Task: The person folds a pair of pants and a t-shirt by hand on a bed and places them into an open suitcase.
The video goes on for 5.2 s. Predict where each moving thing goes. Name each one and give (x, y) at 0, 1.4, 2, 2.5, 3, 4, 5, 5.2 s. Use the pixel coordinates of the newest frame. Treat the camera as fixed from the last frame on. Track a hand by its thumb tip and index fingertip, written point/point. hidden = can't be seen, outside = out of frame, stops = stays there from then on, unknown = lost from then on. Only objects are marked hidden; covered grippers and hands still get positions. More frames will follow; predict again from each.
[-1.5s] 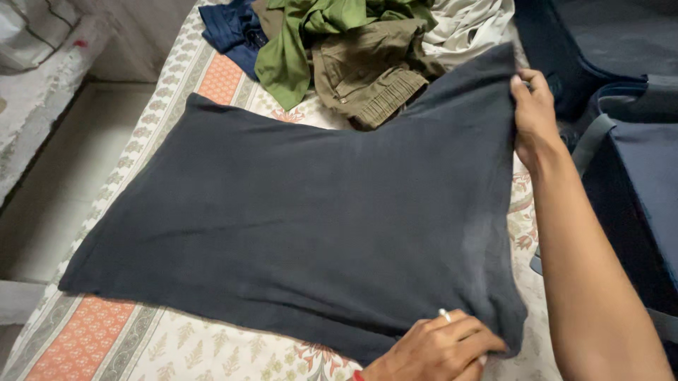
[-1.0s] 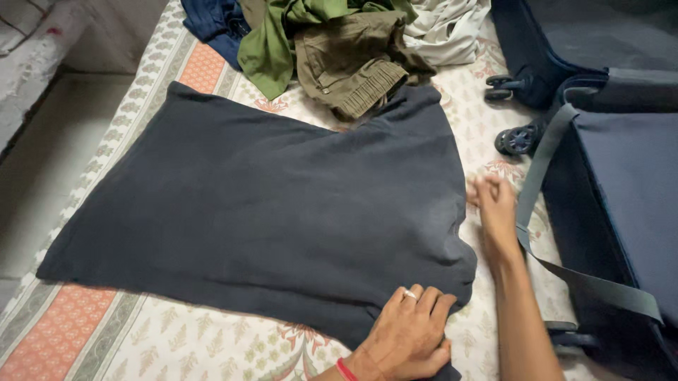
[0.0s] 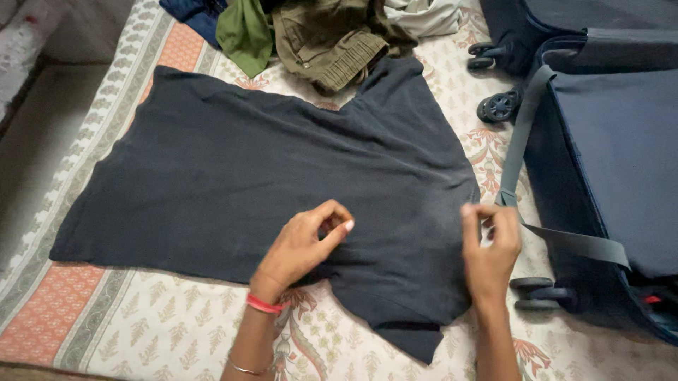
black t-shirt with white print: (291, 190) (290, 194) (295, 185) (299, 176) (296, 174) (291, 172) (298, 163) (299, 166)
left hand: (351, 225)/(347, 225) (349, 256)/(341, 252) (356, 219)/(352, 214) (372, 201)/(366, 197) (376, 210)/(368, 201) (154, 210)/(163, 208) (138, 149)/(156, 137) (120, 161)/(102, 150)
right hand: (466, 210)/(473, 211) (445, 259)/(444, 251) (475, 250)/(483, 233) (474, 248)/(482, 237) (468, 254)/(490, 245) (353, 212)/(354, 203) (357, 181)/(364, 174) (353, 179)/(364, 166)

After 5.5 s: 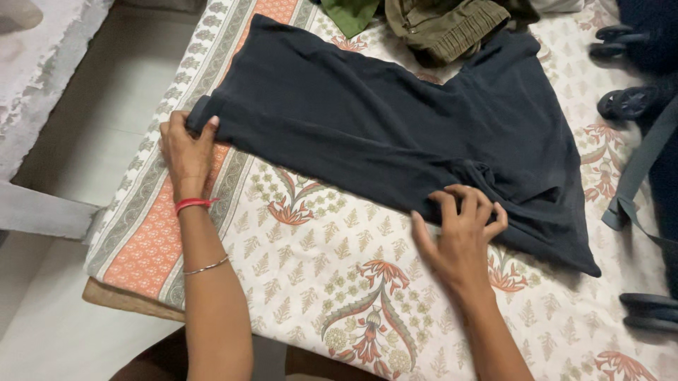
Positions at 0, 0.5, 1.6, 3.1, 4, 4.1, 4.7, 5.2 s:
black t-shirt with white print: (394, 143) (387, 145) (402, 188) (390, 183) (407, 188) (406, 189) (395, 179) (393, 178)
left hand: (216, 122)/(192, 121) (203, 121)/(183, 123) (230, 157)/(221, 152) (215, 143)/(205, 123) (227, 143)/(208, 145) (227, 134)/(209, 127) (250, 76)/(234, 76) (245, 75)/(223, 61)
right hand: (422, 220)/(440, 196) (501, 247)/(514, 216) (519, 239)/(523, 223) (504, 206)/(510, 201) (496, 192)/(503, 185) (478, 185)/(488, 180) (459, 100)/(494, 100) (520, 67)/(519, 71)

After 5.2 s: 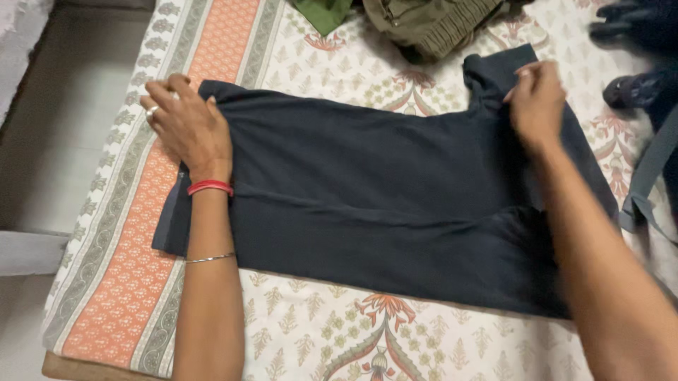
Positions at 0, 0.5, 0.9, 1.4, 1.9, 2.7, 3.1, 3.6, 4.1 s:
black t-shirt with white print: (392, 203) (398, 213) (400, 213) (408, 222) (422, 223) (410, 221) (421, 237) (409, 233) (404, 224)
left hand: (213, 99)/(184, 85) (426, 188)/(429, 147) (423, 189)/(426, 148) (420, 193)/(424, 152) (391, 165)/(390, 128) (230, 129)/(232, 112) (188, 143)/(193, 144) (224, 139)/(187, 137) (198, 118)/(173, 119)
right hand: (526, 69)/(524, 73) (523, 105)/(539, 94) (586, 80)/(600, 64) (597, 220)/(572, 193) (536, 219)/(536, 210) (600, 180)/(620, 162) (620, 255)/(618, 224) (598, 182)/(627, 172) (615, 174)/(624, 176)

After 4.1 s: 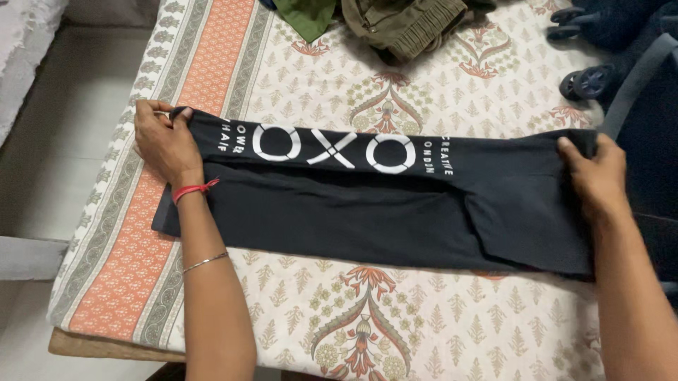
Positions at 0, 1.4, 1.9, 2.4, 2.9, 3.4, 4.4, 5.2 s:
black t-shirt with white print: (376, 199) (382, 204) (368, 203) (365, 204) (372, 207) (376, 209) (361, 205) (362, 207)
left hand: (189, 113)/(168, 115) (500, 230)/(505, 193) (468, 163)/(460, 162) (492, 199)/(500, 180) (510, 229)/(516, 177) (506, 188)/(494, 170) (487, 182)/(468, 162) (466, 207)/(463, 146)
right hand: (557, 145)/(567, 148) (588, 209)/(577, 206) (565, 173)/(569, 157) (547, 221)/(568, 209) (594, 212)/(606, 197) (630, 203)/(627, 189) (575, 194)/(584, 198) (544, 205)/(540, 189)

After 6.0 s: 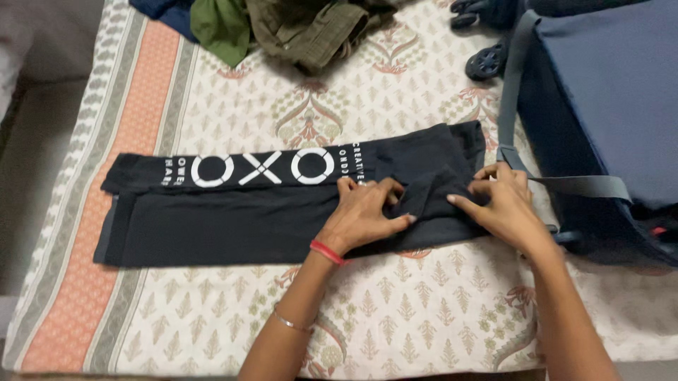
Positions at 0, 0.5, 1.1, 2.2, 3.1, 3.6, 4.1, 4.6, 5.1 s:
black t-shirt with white print: (305, 203) (300, 204) (299, 210) (298, 209) (318, 203) (378, 208) (286, 219) (267, 206) (256, 212)
left hand: (410, 223)/(397, 194) (397, 205)/(405, 188) (445, 261)/(434, 191) (458, 253)/(451, 188) (496, 220)/(490, 167) (558, 216)/(544, 136) (256, 200)/(273, 174) (165, 237)/(197, 211) (145, 247)/(100, 252)
right hand: (453, 202)/(472, 196) (462, 194)/(474, 203) (439, 188)/(476, 159) (473, 154)/(489, 161) (499, 127)/(495, 132) (568, 75)/(553, 85) (259, 112)/(268, 121) (184, 143)/(198, 156) (293, 154)/(297, 163)

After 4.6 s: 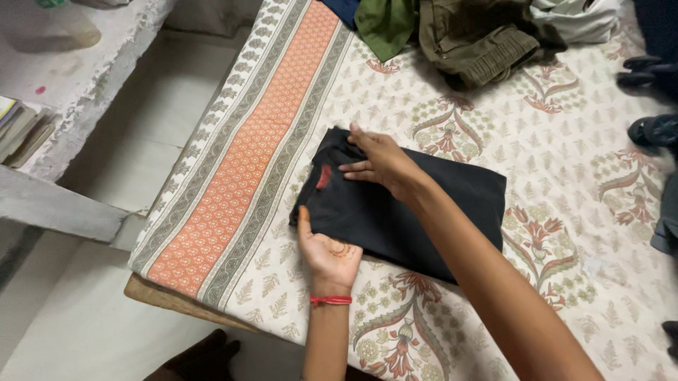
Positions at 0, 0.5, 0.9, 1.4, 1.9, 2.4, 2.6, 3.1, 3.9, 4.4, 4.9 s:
black t-shirt with white print: (403, 210) (395, 212) (409, 217) (418, 221) (434, 227) (539, 276) (528, 278) (526, 274) (490, 248) (471, 246) (467, 248)
left hand: (302, 208)/(333, 192) (297, 213)/(255, 204) (532, 324)/(487, 227) (514, 308)/(499, 246) (548, 309)/(522, 246) (576, 275)/(564, 219) (563, 274)/(549, 225) (555, 273)/(554, 225) (459, 236)/(451, 192) (423, 247)/(428, 197) (475, 216)/(471, 180)
right hand: (352, 126)/(347, 141) (464, 169)/(448, 177) (521, 193)/(502, 210) (535, 190)/(518, 203) (523, 235)/(522, 250) (657, 304)/(617, 290) (643, 310)/(610, 298) (625, 281)/(604, 250) (542, 220)/(509, 194) (486, 220)/(495, 189) (493, 234)/(520, 204)

